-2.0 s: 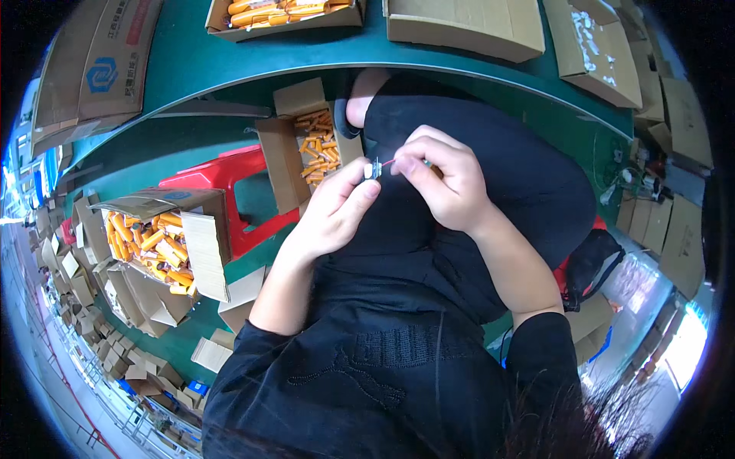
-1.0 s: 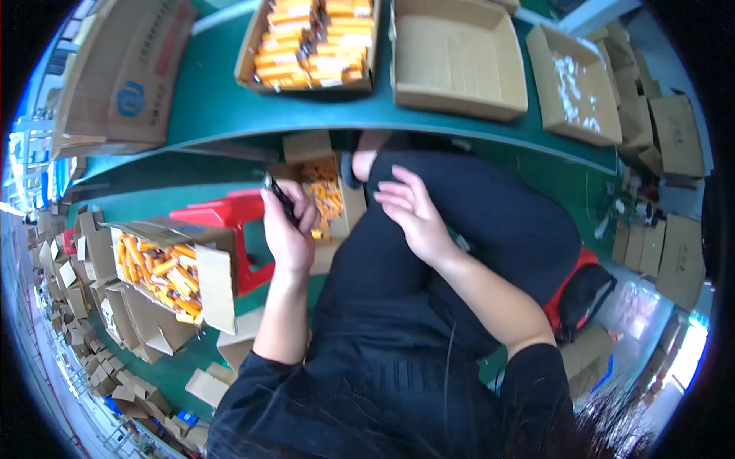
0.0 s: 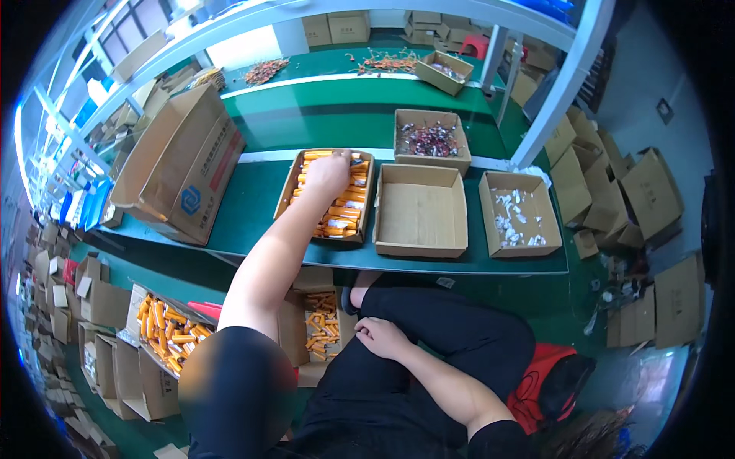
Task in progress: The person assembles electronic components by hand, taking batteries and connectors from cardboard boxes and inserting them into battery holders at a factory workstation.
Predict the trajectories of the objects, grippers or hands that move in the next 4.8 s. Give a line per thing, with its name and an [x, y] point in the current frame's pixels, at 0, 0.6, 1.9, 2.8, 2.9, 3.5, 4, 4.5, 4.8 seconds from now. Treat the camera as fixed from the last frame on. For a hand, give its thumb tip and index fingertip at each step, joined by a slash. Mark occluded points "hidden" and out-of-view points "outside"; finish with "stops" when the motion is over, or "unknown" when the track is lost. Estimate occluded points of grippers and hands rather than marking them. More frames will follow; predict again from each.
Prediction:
small black circuit board: hidden hidden [339, 329] [339, 342] [339, 339] [363, 338] [365, 342] stops
orange battery with wire lead: hidden [330, 140] [395, 342] [396, 335] [399, 333] [401, 335] [401, 336] [399, 336] [395, 347]
left hand: [346, 169]/[345, 161] [335, 150]/[332, 142] [357, 333]/[360, 333] [363, 340]/[365, 330] [362, 337]/[365, 330] [357, 328]/[371, 341] [360, 331]/[370, 344] [361, 333]/[368, 344] [365, 335]/[369, 346]
right hand: [362, 334]/[361, 331] [359, 334]/[358, 330] [392, 334]/[389, 339] [374, 339]/[372, 338] [376, 337]/[374, 336] [379, 338]/[379, 338] stops

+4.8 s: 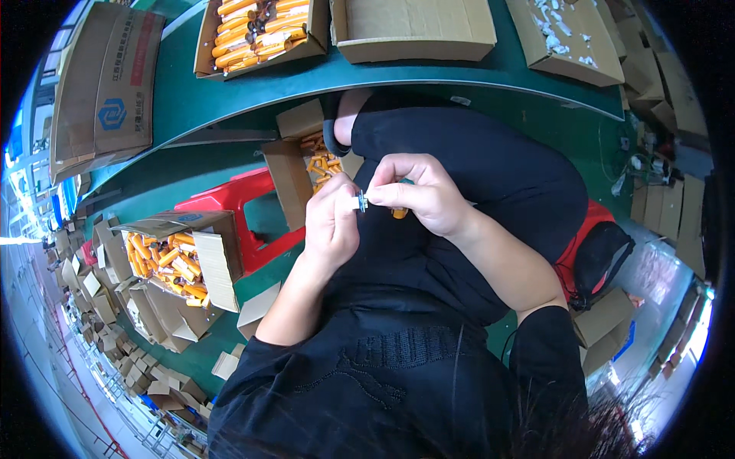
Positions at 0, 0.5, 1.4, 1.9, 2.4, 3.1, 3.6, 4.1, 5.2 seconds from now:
small black circuit board: [362, 202] [352, 201] [343, 182] [249, 182] [236, 189] [336, 23] [257, 13] [252, 8] [297, 158]
orange battery with wire lead: [400, 208] [394, 214] [401, 178] [404, 163] hidden hidden hidden hidden hidden
left hand: [353, 192]/[364, 205] [345, 187]/[359, 209] [337, 174]/[354, 200] [224, 176]/[266, 191] [211, 182]/[248, 197] [360, 28]/[341, 15] [233, 23]/[243, 5] [229, 17]/[239, 2] [355, 166]/[320, 176]
right hand: [374, 194]/[373, 199] [367, 196]/[364, 198] [369, 177]/[364, 179] [395, 139]/[385, 131] [380, 145]/[375, 134] [364, 169]/[365, 167] [360, 178]/[361, 176] [361, 180]/[361, 177] [367, 171]/[353, 139]

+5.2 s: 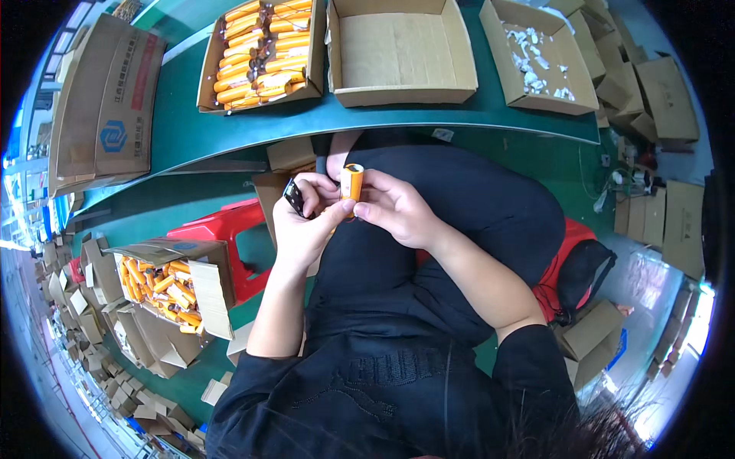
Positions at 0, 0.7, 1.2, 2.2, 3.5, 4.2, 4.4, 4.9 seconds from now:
small black circuit board: [294, 197] [284, 205] [276, 210] [284, 210] [293, 231] [292, 227] [306, 236] [306, 238]
orange battery with wire lead: [351, 188] [350, 210] [351, 197] [337, 206] [350, 224] [356, 202] [356, 203] [358, 220]
white adhesive tape scrap: [346, 184] [345, 201] [344, 193] hidden hidden [341, 200] [340, 205] [340, 216]
left hand: [347, 205]/[315, 215] [327, 202]/[300, 219] [322, 206]/[298, 223] [328, 216]/[300, 225] [341, 222]/[312, 235] [338, 207]/[314, 234] [345, 215]/[320, 237] [346, 223]/[322, 240]
right hand: [358, 210]/[345, 180] [354, 214]/[335, 199] [354, 212]/[341, 196] [346, 220]/[340, 200] [349, 228]/[339, 202] [357, 216]/[352, 190] [358, 216]/[353, 191] [355, 221]/[346, 198]

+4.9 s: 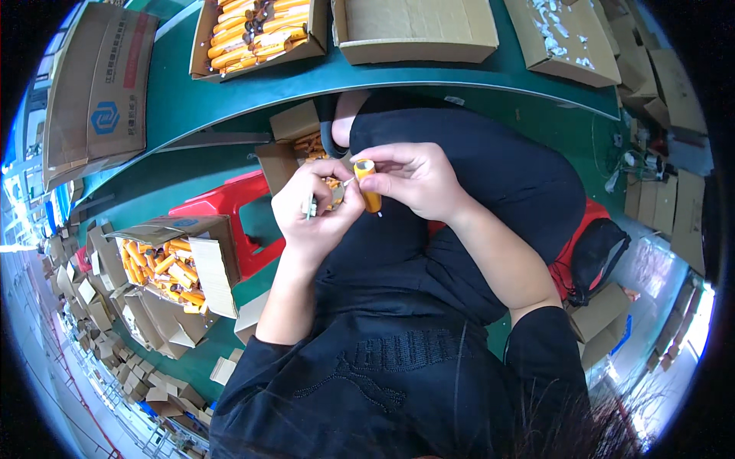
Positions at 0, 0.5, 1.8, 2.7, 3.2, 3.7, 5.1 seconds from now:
small black circuit board: [310, 207] [304, 262] [343, 206] [345, 162] [282, 155] [297, 178] [342, 177]
orange battery with wire lead: [367, 186] [380, 155] [375, 176] [382, 168] [373, 184] [376, 169] [376, 174]
white adhesive tape scrap: [348, 181] [366, 209] hidden hidden [323, 140] [359, 167] hidden
left hand: [355, 189]/[328, 208] [354, 202]/[323, 230] [358, 189]/[350, 188] [364, 169]/[360, 169] [327, 151]/[314, 161] [350, 179]/[312, 196] [359, 172]/[351, 168]
right hand: [365, 187]/[355, 162] [378, 150]/[366, 138] [370, 171]/[361, 150] [378, 159]/[374, 147] [373, 157]/[362, 150] [373, 158]/[361, 144] [375, 165]/[366, 153]

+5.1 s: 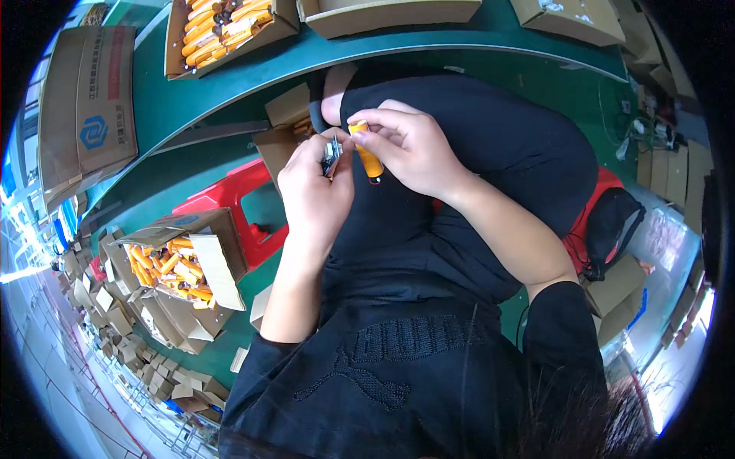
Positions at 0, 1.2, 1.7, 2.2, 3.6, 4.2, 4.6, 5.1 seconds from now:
small black circuit board: [331, 157] [303, 155] [270, 175] [302, 166] [280, 165] [279, 156] [286, 152] [284, 153]
orange battery with wire lead: [366, 150] [368, 155] [375, 149] [369, 155] [412, 156] [426, 122] [437, 104] [433, 107]
white adhesive tape scrap: hidden [345, 150] [345, 161] [351, 158] [347, 167] [357, 129] [368, 112] [370, 122]
left hand: [348, 150]/[340, 146] [349, 155]/[323, 172] [335, 163]/[294, 185] [356, 166]/[318, 183] [332, 177]/[304, 178] [329, 178]/[303, 176] [333, 178]/[310, 172] [329, 182]/[309, 173]
right hand: [364, 141]/[354, 129] [362, 151]/[348, 132] [377, 131]/[350, 117] [364, 150]/[347, 128] [357, 180]/[360, 134] [373, 136]/[386, 96] [392, 105]/[410, 78] [390, 112]/[400, 92]

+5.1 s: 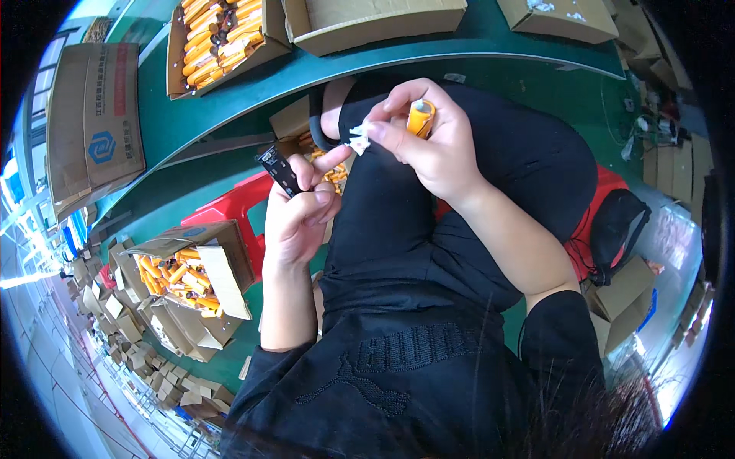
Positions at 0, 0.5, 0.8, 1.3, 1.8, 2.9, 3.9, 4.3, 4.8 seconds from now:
small black circuit board: [280, 170] [284, 171] [284, 171] [284, 173] [283, 168] [289, 167] [286, 183] [273, 177] [263, 180]
orange battery with wire lead: [420, 119] [399, 149] [403, 135] [405, 135] [411, 129] [406, 131] outside [584, 5] [570, 9]
white adhesive tape scrap: [359, 138] [359, 152] [353, 150] [349, 152] [344, 144] [352, 148] hidden hidden hidden
left hand: [323, 197]/[304, 188] [322, 195]/[309, 187] [313, 195]/[308, 186] [298, 189]/[301, 185] [293, 175]/[307, 177] [292, 171]/[310, 176] [319, 180]/[314, 177] [287, 174]/[297, 161] [274, 175]/[281, 167]
right hand: [379, 127]/[387, 106] [366, 156]/[356, 148] [363, 147]/[353, 136] [358, 157]/[356, 137] [365, 145]/[371, 128] [360, 145]/[360, 135] outside outside outside

